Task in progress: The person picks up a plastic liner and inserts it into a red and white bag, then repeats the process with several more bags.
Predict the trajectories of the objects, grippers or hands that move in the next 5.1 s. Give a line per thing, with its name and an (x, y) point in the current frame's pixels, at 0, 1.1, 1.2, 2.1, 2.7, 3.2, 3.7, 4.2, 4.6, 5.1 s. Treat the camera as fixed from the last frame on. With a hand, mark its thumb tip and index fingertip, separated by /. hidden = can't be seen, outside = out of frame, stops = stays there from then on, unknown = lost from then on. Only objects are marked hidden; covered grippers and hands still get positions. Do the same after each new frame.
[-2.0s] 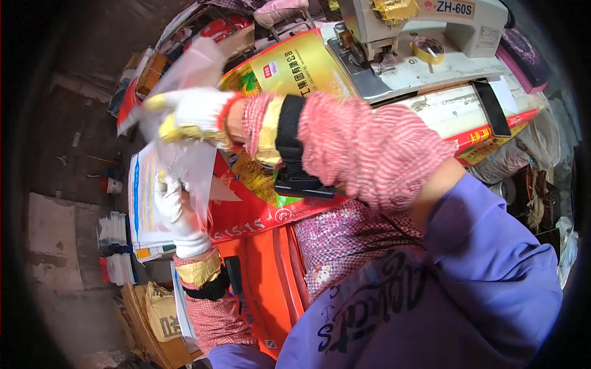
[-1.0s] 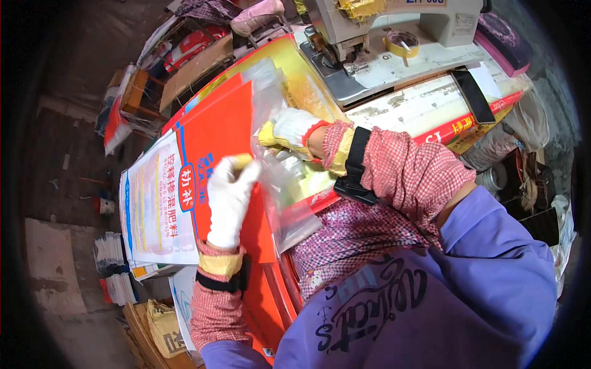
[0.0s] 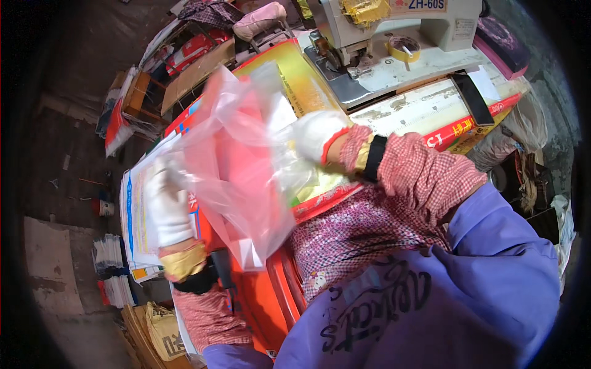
red and white printed bag: (208, 180) (241, 192) (244, 190) (298, 156) (305, 172) (306, 189) (358, 147) (340, 155) (329, 135) (333, 112)
clear plastic liner: (240, 161) (277, 193) (280, 192) (296, 126) (297, 142) (288, 127) (354, 133) (341, 129) (335, 112) (353, 106)
left hand: (164, 163)/(171, 162) (252, 98)/(258, 87) (248, 97)/(254, 89) outside outside (263, 36)/(257, 37) (304, 62)/(314, 53) (299, 75)/(299, 75) (301, 56)/(300, 57) (308, 55)/(310, 58)
right hand: (297, 147)/(300, 139) (222, 161)/(218, 158) (224, 162)/(218, 157) (353, 140)/(338, 136) (339, 159)/(333, 150) (325, 168)/(323, 164) (412, 179)/(404, 167) (413, 184)/(412, 185) (401, 166)/(402, 169) (344, 96)/(342, 100)

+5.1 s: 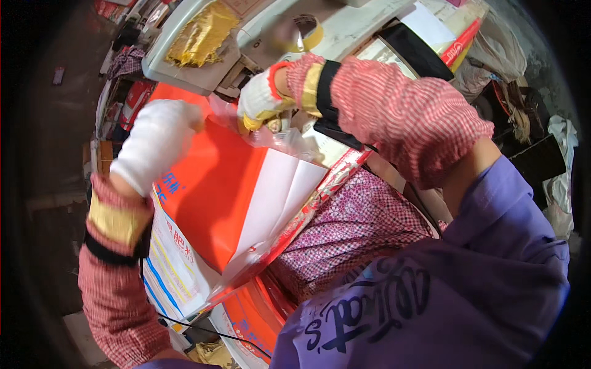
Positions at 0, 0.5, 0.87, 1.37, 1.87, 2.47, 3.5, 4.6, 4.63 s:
red and white printed bag: (217, 203) (220, 167) (224, 210) (205, 203) (212, 205) (219, 204) (166, 162) (196, 215) (199, 210)
clear plastic liner: (268, 137) (254, 166) (255, 169) (212, 175) (270, 168) (276, 194) (202, 164) (224, 135) (229, 131)
left hand: (190, 119)/(196, 118) (274, 281)/(261, 261) (239, 189)/(221, 137) (228, 292)/(215, 287) (339, 305)/(334, 302) (339, 292)/(334, 285) (218, 256)/(225, 229) (205, 150)/(212, 127) (197, 156)/(201, 136)

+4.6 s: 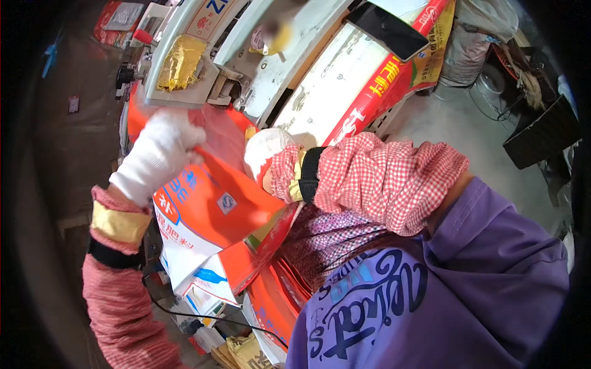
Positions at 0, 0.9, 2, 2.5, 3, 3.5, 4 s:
red and white printed bag: (203, 203) (133, 174) (174, 261) (194, 301) (215, 333) (231, 354) (263, 330)
clear plastic liner: (222, 134) (168, 112) hidden (273, 280) hidden hidden hidden
left hand: (193, 158)/(194, 141) (212, 136)/(210, 138) (199, 271)/(197, 267) (236, 329)/(239, 324) (264, 329)/(256, 317) outside/(286, 368) (340, 341)/(345, 343)
right hand: (256, 169)/(257, 164) (220, 147)/(221, 135) (255, 217)/(247, 217) (199, 231)/(185, 216) (266, 207)/(242, 196) (237, 287)/(239, 277) (275, 250)/(270, 244)

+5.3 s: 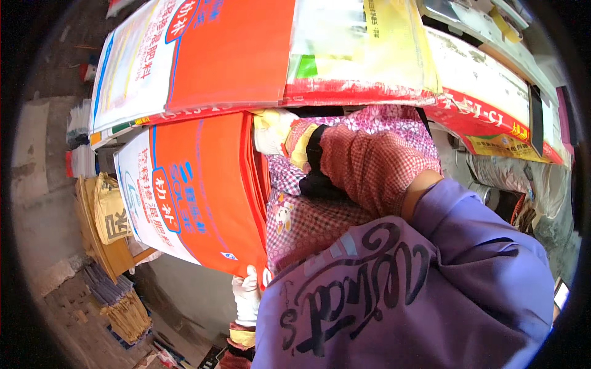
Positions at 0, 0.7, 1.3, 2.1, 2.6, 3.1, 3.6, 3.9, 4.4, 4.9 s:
red and white printed bag: (189, 194) (182, 213) stops
red and white printed bag: (199, 55) (199, 55) (187, 48) (191, 49) (169, 60) (177, 73) (178, 55) (178, 111) (167, 63) (207, 60)
clear plastic liner: (323, 42) (306, 5) (299, 64) (304, 79) (223, 19) (224, 31) (280, 72) (265, 105) (212, 11) (299, 3)
left hand: (252, 273)/(254, 279) (287, 57)/(282, 34) (266, 141)/(271, 134) (278, 102)/(281, 74) (96, 20)/(93, 27) (85, 18)/(83, 21) (282, 67)/(274, 58) outside unknown
right hand: (247, 130)/(260, 135) (301, 159)/(292, 164) (342, 4)/(329, 31) (293, 19)/(306, 29) outside outside outside (199, 42)/(205, 29) (217, 128)/(218, 120) (397, 70)/(392, 57)

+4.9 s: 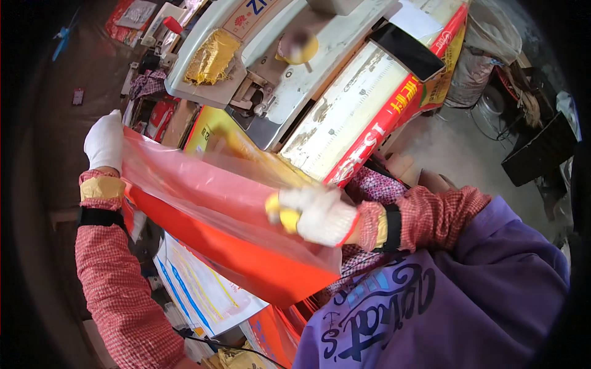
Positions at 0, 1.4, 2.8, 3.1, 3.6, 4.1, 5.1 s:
red and white printed bag: (226, 254) (276, 233) (238, 187) (220, 148) (213, 186) (215, 184) (212, 198)
clear plastic liner: (231, 198) (288, 160) (288, 142) (268, 146) (238, 179) (259, 181) (266, 155)
left hand: (115, 118)/(113, 121) (231, 120)/(232, 115) (224, 137)/(229, 132) (286, 198)/(301, 180) (248, 297)/(226, 291) (289, 293)/(276, 281) (328, 294)/(313, 291)
right hand: (283, 218)/(277, 211) (370, 177)/(359, 175) (271, 128)/(265, 127) (275, 129)/(266, 126) (246, 131)/(252, 127) (289, 178)/(293, 175) (276, 187)/(276, 183)

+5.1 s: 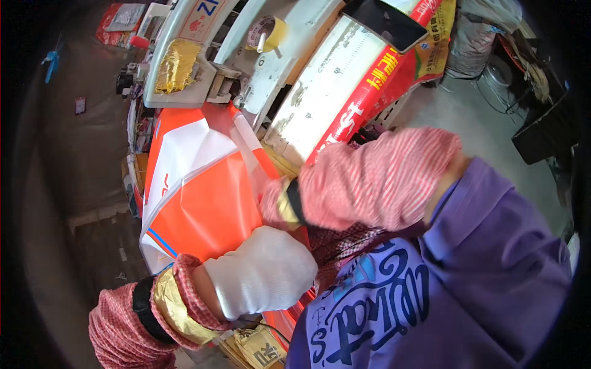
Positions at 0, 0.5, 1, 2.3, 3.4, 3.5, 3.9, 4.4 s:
red and white printed bag: (199, 194) (204, 193) (184, 193) (172, 172) (159, 193) (154, 201) (161, 186) (159, 220)
clear plastic liner: (245, 148) (259, 183) (210, 143) (226, 172) (172, 169) (162, 180) hidden hidden
left hand: (302, 282)/(287, 279) (293, 281)/(279, 273) (308, 250)/(301, 247) (218, 241)/(219, 228) (133, 259)/(125, 251) (113, 255)/(98, 247) (192, 240)/(173, 233) (184, 278)/(178, 274)
right hand: (265, 175)/(265, 170) (246, 136)/(252, 134) (220, 152)/(227, 150) (269, 135)/(277, 135) (228, 154)/(229, 149) (226, 171)/(227, 166) (188, 134)/(186, 122) (221, 185)/(214, 179)

